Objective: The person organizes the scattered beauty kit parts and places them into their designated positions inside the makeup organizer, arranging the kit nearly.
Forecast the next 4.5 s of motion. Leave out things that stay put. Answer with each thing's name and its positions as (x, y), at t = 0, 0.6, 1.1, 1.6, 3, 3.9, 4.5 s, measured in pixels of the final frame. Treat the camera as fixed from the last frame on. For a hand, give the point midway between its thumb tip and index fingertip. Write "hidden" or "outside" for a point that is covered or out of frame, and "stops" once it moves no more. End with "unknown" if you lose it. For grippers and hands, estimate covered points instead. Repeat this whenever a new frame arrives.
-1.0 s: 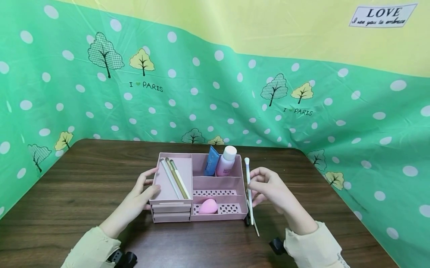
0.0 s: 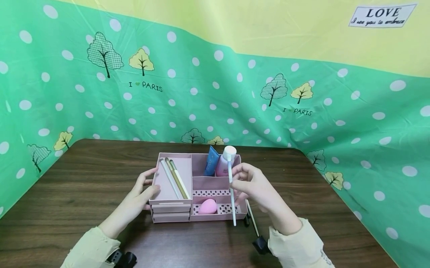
white makeup brush: (232, 191) (221, 187) (211, 185) (201, 181) (183, 171) (173, 178) (173, 178)
right hand: (237, 182) (226, 179) (217, 176) (206, 172) (186, 163) (180, 166) (195, 166)

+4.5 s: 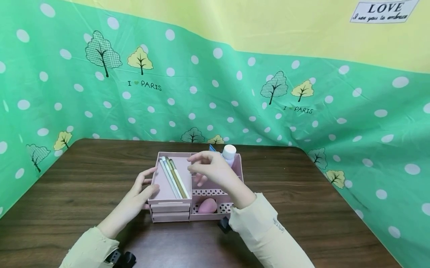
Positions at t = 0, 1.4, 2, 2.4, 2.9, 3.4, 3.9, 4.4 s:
right hand: (194, 166) (250, 171) (260, 171) (264, 172) (264, 177) (261, 181) (259, 189) (256, 199)

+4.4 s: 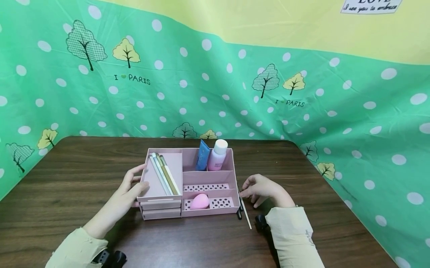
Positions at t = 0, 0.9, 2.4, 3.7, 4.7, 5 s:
thin cream makeup brush with dark bristles: (245, 207) (247, 205) (246, 199) (245, 185) (242, 184) (240, 185)
right hand: (248, 194) (247, 196) (248, 193) (246, 178) (242, 175) (242, 175)

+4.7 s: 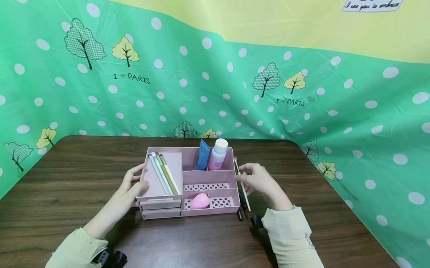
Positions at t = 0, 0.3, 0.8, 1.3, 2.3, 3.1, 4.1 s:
thin cream makeup brush with dark bristles: (242, 184) (240, 185) (240, 183) (241, 181) (227, 181) (200, 179) (170, 169)
right hand: (243, 174) (242, 175) (242, 173) (241, 171) (227, 171) (197, 167) (167, 162)

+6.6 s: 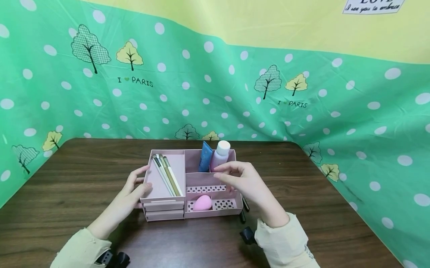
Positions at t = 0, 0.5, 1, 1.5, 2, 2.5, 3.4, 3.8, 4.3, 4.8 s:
short black makeup brush with pale tip: (245, 203) (245, 203) (245, 203) (245, 203) (245, 203) (245, 203) (245, 203) (245, 203) (245, 199) (248, 193)
slim black makeup brush: (242, 215) (242, 215) (242, 215) (242, 215) (242, 215) (242, 215) (242, 215) (242, 215) (242, 215) (249, 204)
right hand: (222, 175) (228, 175) (227, 179) (224, 182) (229, 180) (244, 173) (247, 185) (246, 191) (246, 192) (251, 192)

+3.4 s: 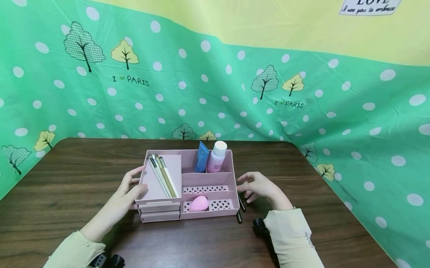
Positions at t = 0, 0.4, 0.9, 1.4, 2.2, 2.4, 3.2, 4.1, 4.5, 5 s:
short black makeup brush with pale tip: (241, 200) (241, 200) (241, 201) (244, 195) (246, 190) (248, 188) (250, 178) (225, 174) (223, 172) (220, 172)
slim black makeup brush: (239, 214) (239, 214) (239, 214) (245, 205) stops
right hand: (244, 185) (243, 191) (243, 192) (247, 193) (251, 192) (252, 190) (253, 176) (229, 172) (226, 170) (223, 170)

